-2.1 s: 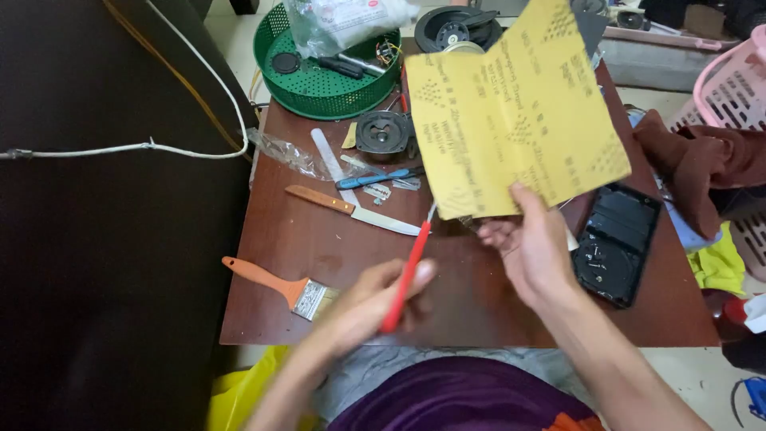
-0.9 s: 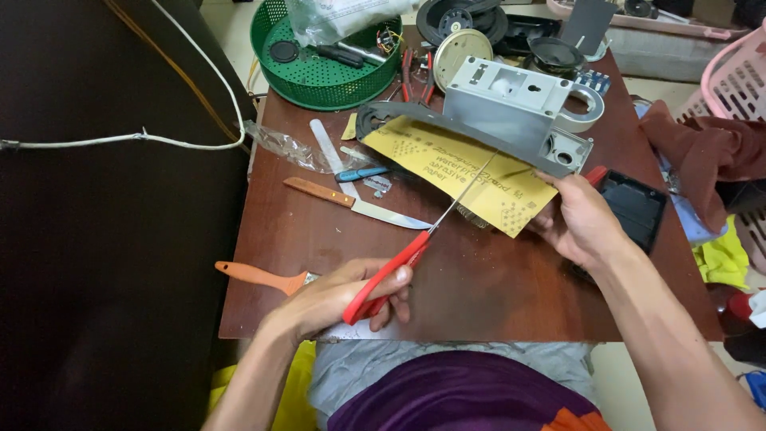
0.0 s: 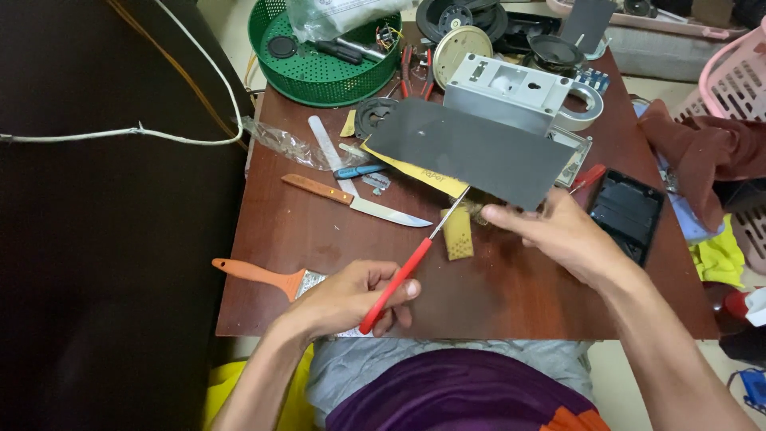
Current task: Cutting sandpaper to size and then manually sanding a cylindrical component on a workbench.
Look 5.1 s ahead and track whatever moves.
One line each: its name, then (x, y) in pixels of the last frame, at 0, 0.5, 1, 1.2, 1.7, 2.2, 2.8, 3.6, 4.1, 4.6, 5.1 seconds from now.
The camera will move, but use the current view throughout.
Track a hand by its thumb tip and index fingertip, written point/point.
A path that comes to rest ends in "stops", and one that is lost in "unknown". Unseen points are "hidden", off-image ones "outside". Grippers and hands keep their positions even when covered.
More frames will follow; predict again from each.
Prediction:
red-handled scissors: (426, 244) (379, 283) (368, 287) (347, 210) (376, 134) (264, 56) (406, 212) (446, 249) (448, 251) (443, 248) (442, 248)
large folded sandpaper sheet: (469, 153) (430, 169) (430, 169) (430, 169) (449, 157) (334, 41) (342, 58) stops
rectangular sandpaper piece: hidden hidden hidden (484, 233) (471, 238) (460, 231) (490, 166) (479, 176) (478, 179) (478, 180) (491, 175)
left hand: (422, 294)/(409, 310) (365, 333)/(344, 341) (351, 345)/(312, 332) (381, 237)/(359, 263) (414, 174)/(400, 187) (331, 66)/(323, 79) (422, 237)/(419, 283) (459, 282)/(412, 319) (459, 286)/(414, 322) (455, 282)/(405, 316) (453, 281)/(416, 318)
right hand: (486, 214)/(497, 203) (443, 273)/(465, 250) (463, 254)/(471, 269) (516, 242)/(505, 260) (496, 232)/(489, 267) (488, 231)/(472, 232) (498, 176)/(513, 153) (488, 178)/(504, 161) (488, 180)/(505, 162) (489, 181)/(504, 162) (506, 174)/(521, 180)

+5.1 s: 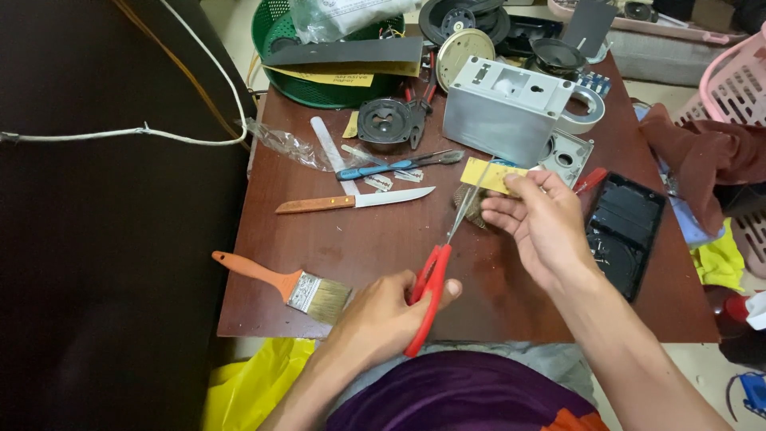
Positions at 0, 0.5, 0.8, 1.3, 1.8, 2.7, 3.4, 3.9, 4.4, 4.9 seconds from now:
red-handled scissors: (444, 250) (442, 246) (441, 245) (441, 250) (437, 250) (351, 194) (345, 199) stops
rectangular sandpaper piece: (493, 177) (475, 188) (476, 188) (485, 197) (491, 196) (482, 177) stops
small sandpaper strip: hidden hidden hidden (456, 187) (448, 197) (448, 197) (448, 197) (451, 197) (426, 212) (410, 215)
brass mesh cylinder: (473, 206) (473, 206) (473, 206) (473, 206) (473, 206) (471, 208) (481, 227) (482, 228) (464, 229) (449, 226)
left hand: (456, 282)/(418, 320) (455, 278)/(417, 316) (453, 278)/(415, 313) (453, 282)/(429, 315) (446, 286)/(420, 318) (329, 221)/(320, 214) (444, 200)/(438, 187) (446, 202)/(443, 187) (436, 217)/(419, 214) (423, 218)/(426, 211)
right hand: (508, 176)/(522, 182) (488, 194)/(499, 194) (489, 195)/(502, 194) (490, 199)/(500, 199) (495, 193)/(506, 197) (471, 225)/(481, 190) (467, 248)/(486, 206) (469, 243)/(488, 206) (448, 245)/(470, 203) (431, 240)/(456, 202)

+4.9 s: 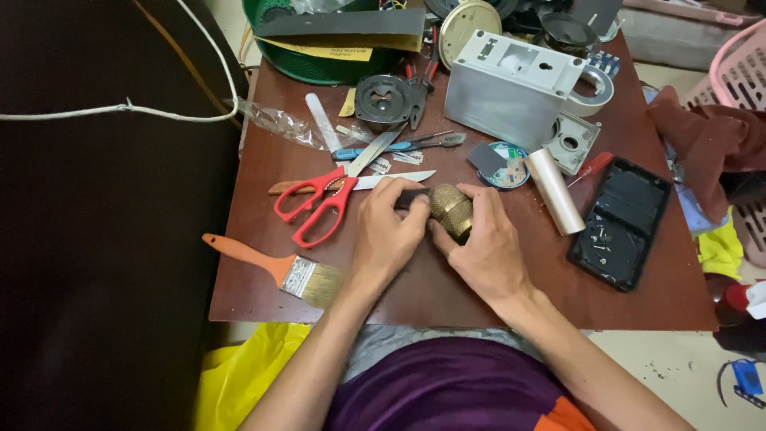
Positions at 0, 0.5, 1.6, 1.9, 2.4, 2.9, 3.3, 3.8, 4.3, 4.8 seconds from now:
small sandpaper strip: (412, 198) (440, 196) (433, 197) hidden hidden hidden hidden hidden hidden hidden
left hand: (424, 202)/(427, 194) (434, 207)/(443, 199) (427, 205)/(434, 200) (421, 199)/(430, 194) (430, 204)/(436, 201) (437, 210)/(444, 208) (437, 208)/(442, 207) (432, 209)/(440, 204) (423, 194)/(431, 191) (422, 194)/(428, 191)

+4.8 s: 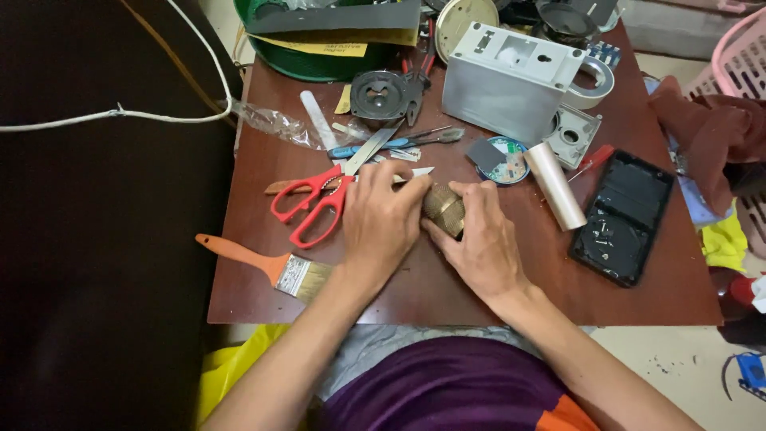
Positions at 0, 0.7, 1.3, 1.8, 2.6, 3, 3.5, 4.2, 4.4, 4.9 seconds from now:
brass mesh cylinder: (445, 208) (447, 206) (450, 209) (452, 206) (447, 202) (449, 201) (452, 201) (455, 199) stops
left hand: (420, 189)/(427, 186) (421, 191)/(429, 187) (431, 198)/(438, 197) (428, 193)/(436, 188) (414, 193)/(426, 188) (422, 193)/(427, 183) (428, 197)/(426, 181) (435, 191)/(426, 191) (433, 188)/(427, 190) (440, 194)/(431, 194)
right hand: (429, 226)/(453, 189) (432, 223)/(456, 187) (431, 224)/(455, 189) (434, 220)/(462, 189) (430, 223)/(456, 180) (430, 215)/(459, 181) (434, 214)/(455, 179) (434, 213)/(460, 182) (434, 214)/(460, 182) (444, 214)/(456, 175)

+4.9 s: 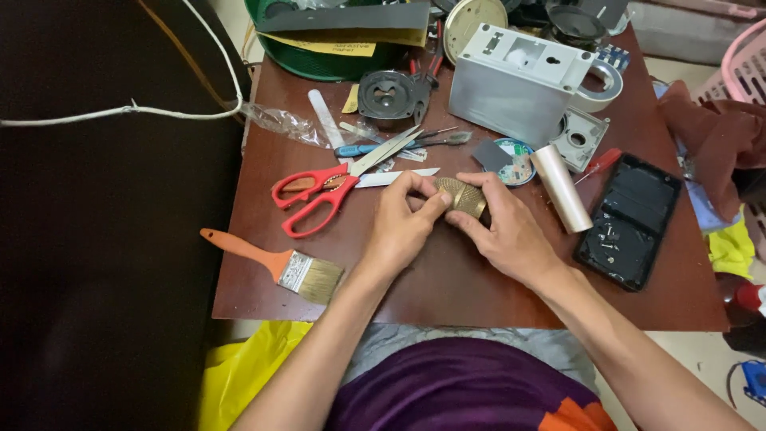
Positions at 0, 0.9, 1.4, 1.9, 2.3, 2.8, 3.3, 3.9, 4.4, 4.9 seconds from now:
small sandpaper strip: (437, 192) hidden hidden hidden hidden hidden (432, 164) (427, 174) (438, 176) (437, 180)
brass mesh cylinder: (462, 198) (464, 195) (464, 199) (463, 201) (476, 187) (476, 189) (468, 197) (460, 201) (464, 201) (468, 198)
left hand: (446, 196)/(436, 196) (448, 191)/(437, 196) (451, 172)/(438, 180) (453, 175)/(442, 180) (436, 183)/(442, 170) (460, 190)/(467, 182) (438, 171)/(440, 159) (443, 171)/(437, 171) (456, 171)/(445, 175) (458, 177)/(458, 164)
right hand: (449, 216)/(461, 177) (452, 217)/(467, 177) (449, 220)/(465, 180) (448, 221)/(464, 180) (457, 196)/(485, 161) (459, 205)/(484, 165) (452, 215)/(475, 175) (447, 219)/(472, 187) (451, 219)/(473, 186) (449, 220)/(474, 180)

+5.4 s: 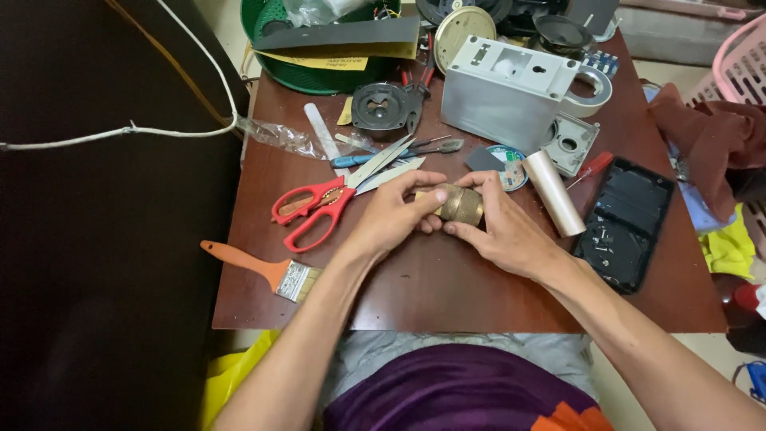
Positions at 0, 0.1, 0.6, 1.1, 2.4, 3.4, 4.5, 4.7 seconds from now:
small sandpaper strip: (423, 196) (430, 188) (422, 192) hidden (462, 194) (456, 190) hidden hidden
left hand: (444, 195)/(440, 182) (454, 185)/(445, 182) (447, 191)/(442, 186) (450, 185)/(442, 190) (445, 204)/(460, 207) (435, 195)/(450, 206) (451, 208)/(451, 214) (435, 192)/(446, 188)
right hand: (449, 228)/(466, 188) (447, 225)/(466, 189) (451, 226)/(463, 186) (443, 229)/(460, 184) (446, 223)/(470, 188) (446, 221)/(471, 187) (449, 220)/(474, 182) (444, 213)/(474, 180)

